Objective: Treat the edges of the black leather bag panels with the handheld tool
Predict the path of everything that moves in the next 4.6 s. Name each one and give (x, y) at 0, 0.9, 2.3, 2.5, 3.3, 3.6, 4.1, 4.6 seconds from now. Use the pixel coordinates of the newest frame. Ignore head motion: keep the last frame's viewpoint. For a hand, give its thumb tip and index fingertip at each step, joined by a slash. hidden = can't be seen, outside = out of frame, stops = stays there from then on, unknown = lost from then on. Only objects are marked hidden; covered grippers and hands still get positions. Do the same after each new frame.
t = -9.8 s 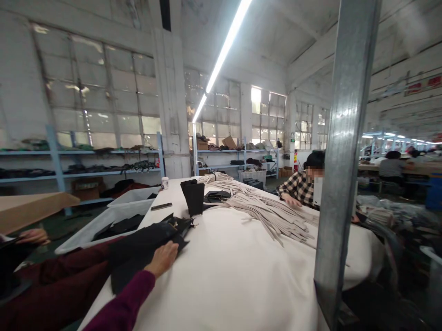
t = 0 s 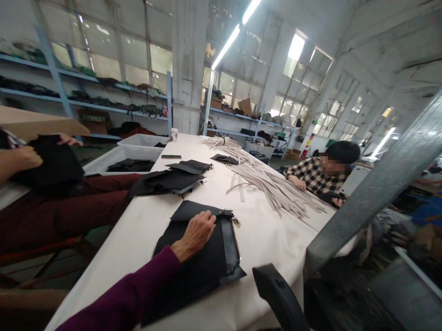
black handheld trimmer: hidden (273, 304) (254, 301) (236, 317) (218, 314) (232, 323) outside outside
black leather bag panel with zipper: (193, 259) (151, 303) (120, 305) (112, 310) (94, 329) (99, 328) (109, 321) (108, 322)
left hand: (213, 225)/(214, 225) (189, 282)/(199, 279) (173, 326)/(190, 316) outside/(175, 327) outside/(166, 310) (168, 315)/(180, 298) (170, 314)/(181, 316) (139, 310)/(146, 309)

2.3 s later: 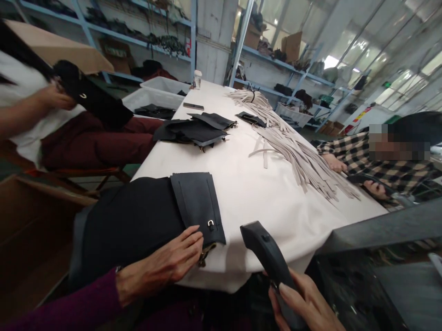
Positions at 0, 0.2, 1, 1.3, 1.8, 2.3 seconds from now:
black handheld trimmer: (271, 265) (250, 271) (235, 266) (247, 277) (253, 292) (235, 293)
black leather bag panel with zipper: (148, 230) (142, 232) (128, 242) (133, 242) (140, 240) (138, 242)
left hand: (192, 257)/(206, 254) (179, 263)/(193, 258) (170, 272)/(186, 245) (188, 249)/(199, 239) (189, 249)/(198, 252) (163, 239)/(169, 240)
right hand: (278, 281)/(270, 285) (256, 294)/(248, 282) (239, 292)/(241, 297) (256, 309)/(251, 307) (259, 329)/outside outside/(238, 321)

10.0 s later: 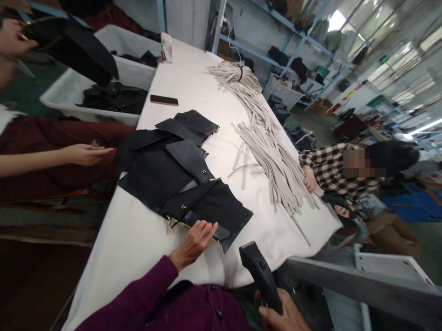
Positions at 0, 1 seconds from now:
black leather bag panel with zipper: (218, 213) (214, 227)
left hand: (209, 234)/(219, 224) (198, 236)/(198, 227)

